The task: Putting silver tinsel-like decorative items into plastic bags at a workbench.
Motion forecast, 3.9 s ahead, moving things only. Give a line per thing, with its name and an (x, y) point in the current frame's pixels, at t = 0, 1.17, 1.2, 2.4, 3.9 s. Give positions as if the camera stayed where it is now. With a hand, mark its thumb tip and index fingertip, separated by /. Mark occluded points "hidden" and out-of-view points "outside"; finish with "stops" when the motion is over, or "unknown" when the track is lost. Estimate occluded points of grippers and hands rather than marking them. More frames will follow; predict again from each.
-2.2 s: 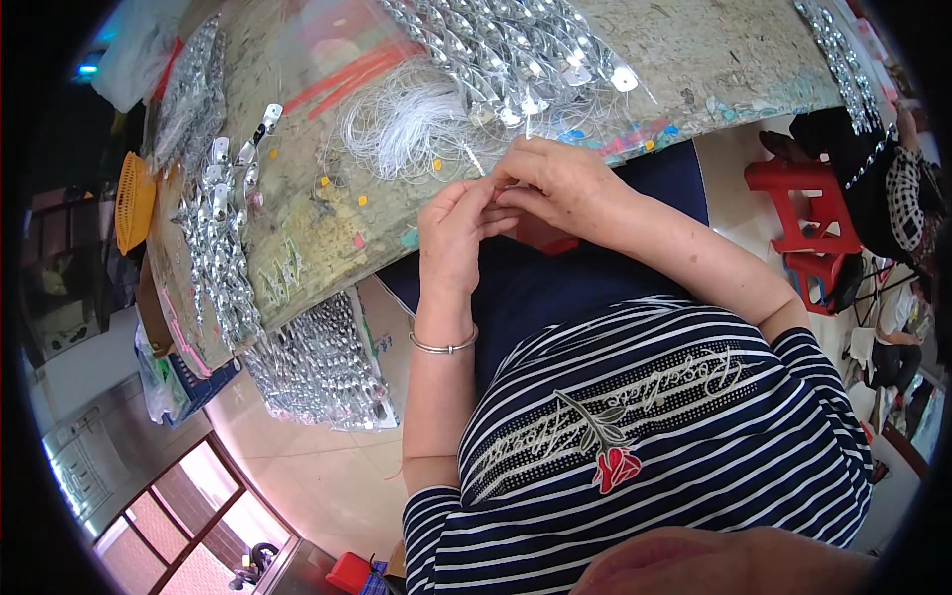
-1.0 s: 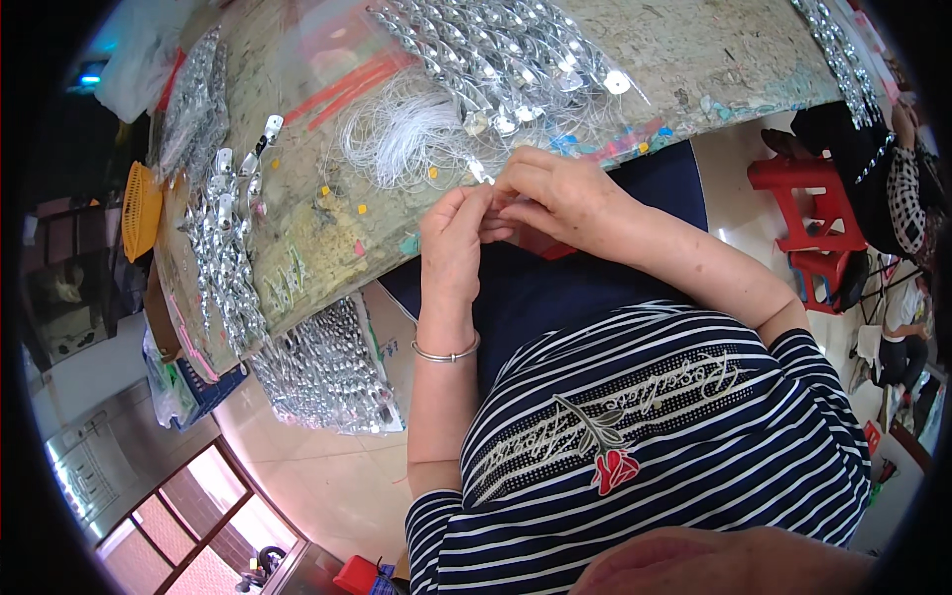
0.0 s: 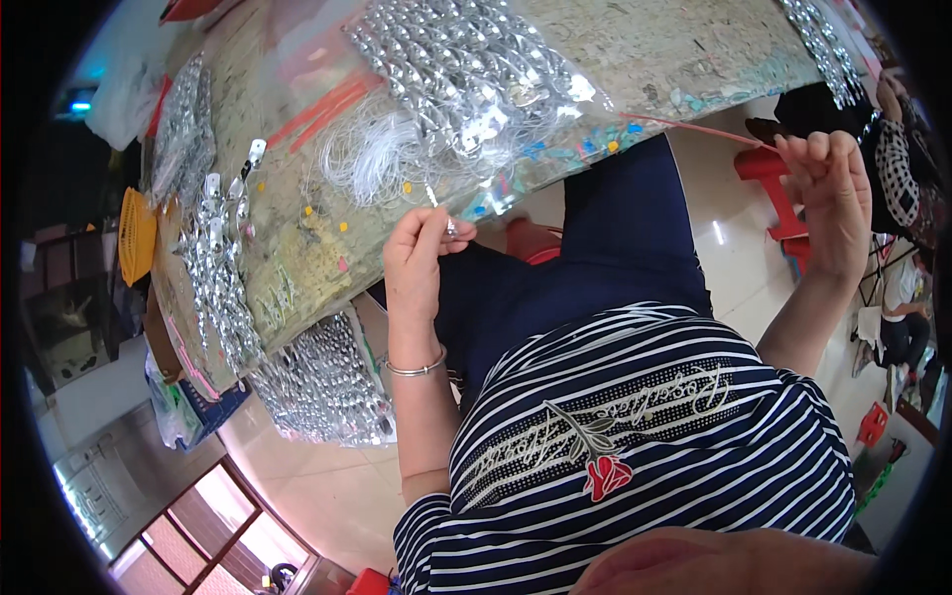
clear bag of silver spirals: (469, 86) (470, 69) (470, 69) (465, 80) (459, 58)
left hand: (441, 206)/(457, 216) (446, 211)/(448, 189) (446, 210)/(450, 189) (438, 208)/(438, 194) (433, 164)/(413, 165)
right hand: (843, 162)/(829, 151) (620, 126)/(599, 107) (619, 125)/(599, 109) (610, 130)/(597, 124) (575, 72)/(586, 90)

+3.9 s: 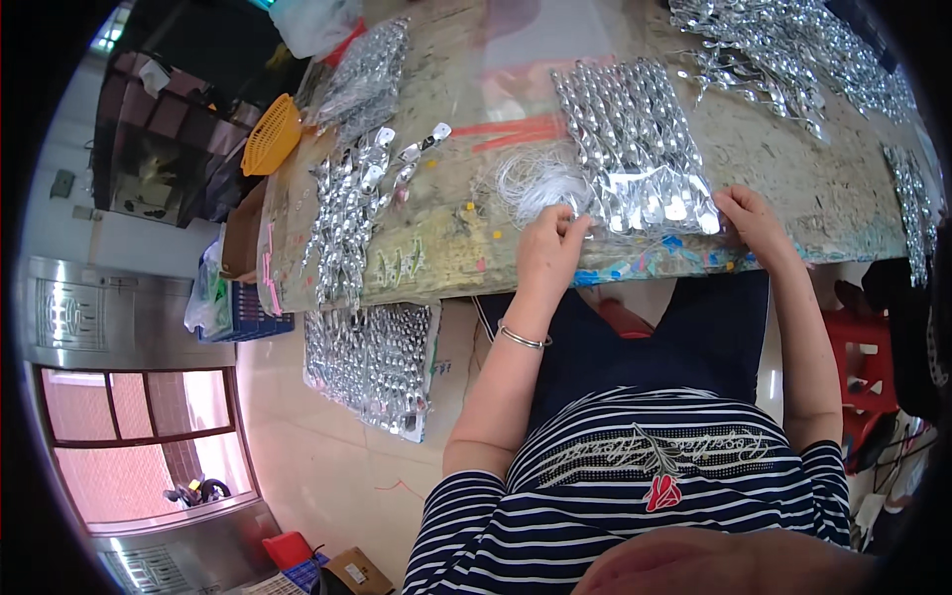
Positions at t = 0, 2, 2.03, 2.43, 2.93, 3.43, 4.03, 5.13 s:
clear bag of silver spirals: (632, 146) (631, 161) (634, 162) (638, 165) (636, 165) (642, 159) (548, 116) (362, 73)
thin red peel-off strip: hidden (746, 284) (746, 284) (749, 284) (741, 283) hidden hidden (392, 117)
left hand: (585, 223)/(567, 217) (573, 223)/(585, 236) (577, 223)/(588, 237) (588, 219)/(596, 232) (587, 204)/(605, 206) (544, 216)/(584, 198) (427, 255)/(485, 221) (501, 360)/(509, 347)
right hand: (716, 194)/(718, 212) (714, 170)/(698, 186) (714, 169)/(699, 185) (715, 173)/(701, 201) (712, 198)/(698, 208) (724, 214)/(707, 216) (609, 140)/(595, 152) (398, 96)/(408, 102)

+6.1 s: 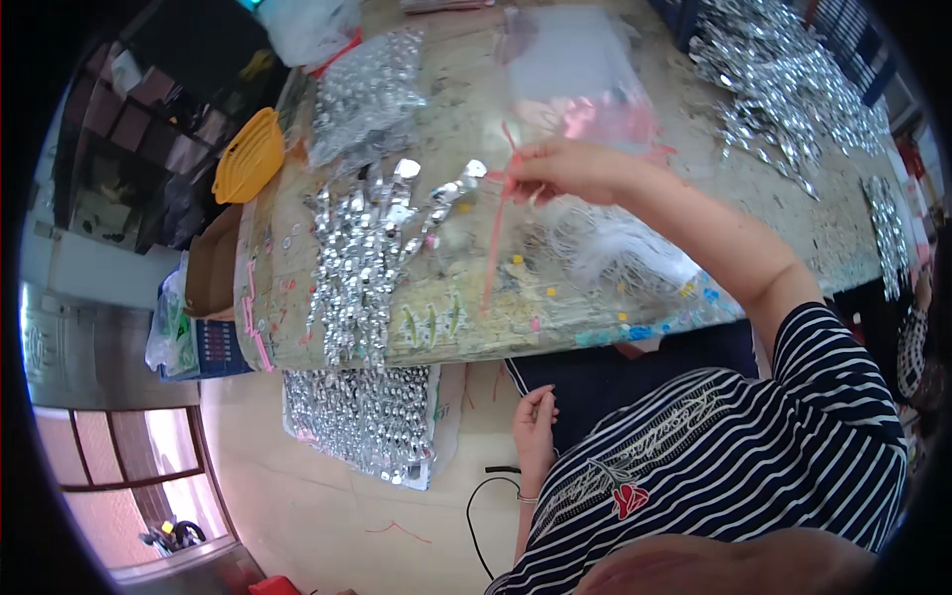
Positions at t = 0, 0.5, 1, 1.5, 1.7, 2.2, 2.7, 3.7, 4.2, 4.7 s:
thin red peel-off strip: (498, 223) (633, 397) (695, 370) (713, 358) (713, 358) (713, 358) (713, 358) (713, 358) (713, 358) hidden
silver spiral ornament: (773, 159) (773, 159) (773, 159) (773, 159) (773, 159) (773, 159) (762, 166) (638, 370) (522, 424) (522, 378)
left hand: (548, 396)/(550, 388) (553, 397)/(551, 395) (579, 382)/(571, 379) (574, 381)/(572, 387) (568, 382)/(569, 393) (572, 379)/(571, 390) (567, 379)/(566, 389) (529, 366)/(526, 324) (471, 379)/(480, 346) (523, 376)/(527, 349)
right hand: (508, 172)/(505, 188) (649, 377)/(639, 373) (739, 360)/(737, 354) (743, 304)/(758, 314) (719, 272)/(727, 277) (732, 195)/(723, 180) (749, 162)/(749, 150) (684, 348)/(673, 304) (571, 273)/(562, 263) (501, 247)/(496, 240)

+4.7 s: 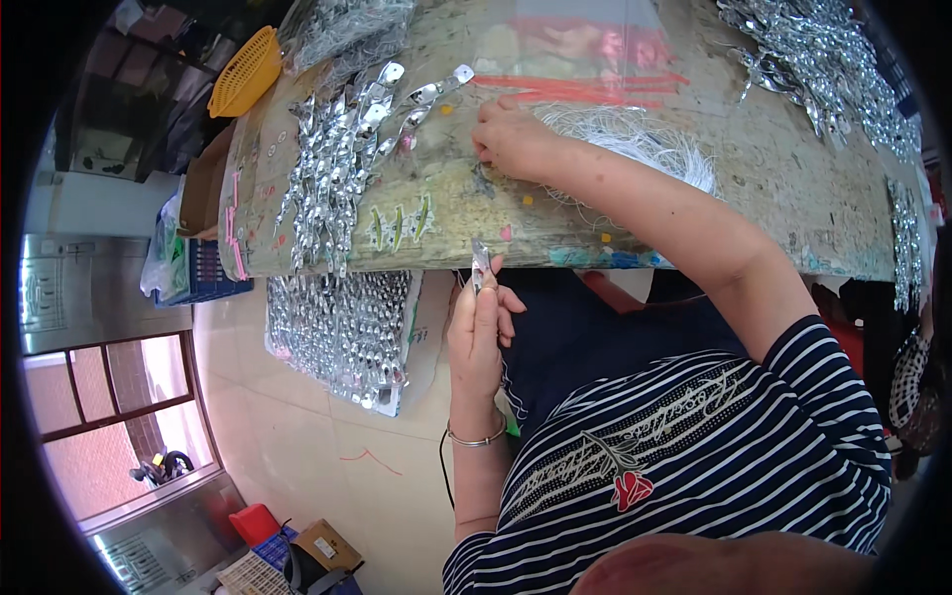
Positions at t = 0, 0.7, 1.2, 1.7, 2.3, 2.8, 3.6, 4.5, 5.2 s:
silver spiral ornament: (482, 290) (561, 253) (628, 224) (607, 256) (604, 254) (614, 260) (623, 273) (620, 292) (576, 341)
single white string: (498, 161) (653, 150) (655, 221) (628, 267) (633, 243) (636, 236) (634, 239) (626, 265) (625, 275)
left hand: (483, 288)/(495, 261) (571, 261)/(570, 239) (638, 233)/(618, 203) (622, 253)/(618, 249) (606, 278)/(589, 227) (614, 292)/(599, 233) (619, 297)/(614, 241) (613, 308)/(616, 254) (603, 319)/(623, 282)
right hand: (485, 156)/(481, 149) (662, 135)/(658, 146) (664, 225)/(651, 220) (644, 269)/(640, 266) (648, 255)/(646, 257) (648, 245)/(646, 247) (644, 246)/(644, 253) (636, 270)/(632, 259) (638, 274)/(639, 280)

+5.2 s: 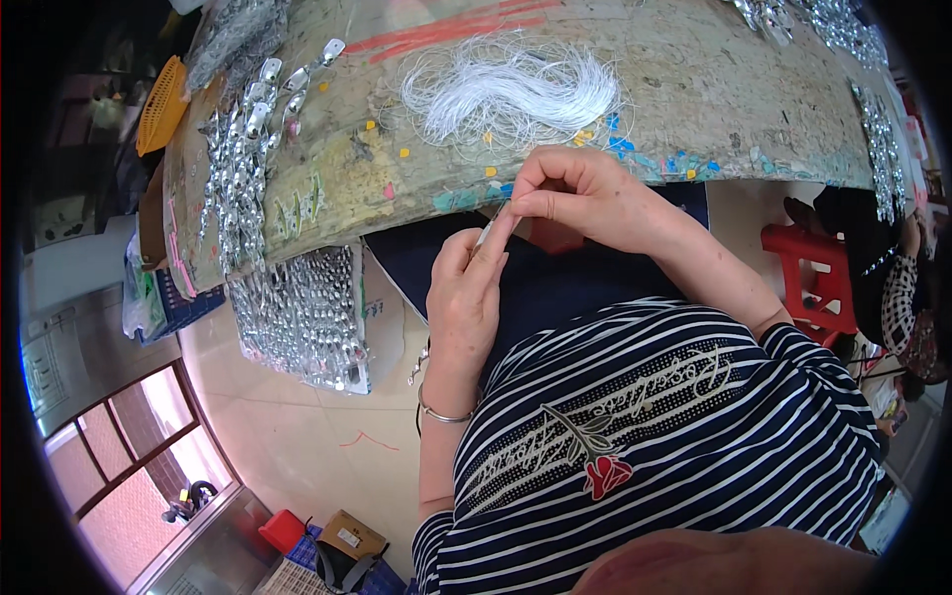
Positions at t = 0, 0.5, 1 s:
silver spiral ornament: (458, 290) (467, 303) (469, 315)
single white string: (510, 207) (511, 217) (521, 225)
left hand: (502, 260)/(508, 215) (516, 235)/(507, 200) (530, 238)/(534, 222)

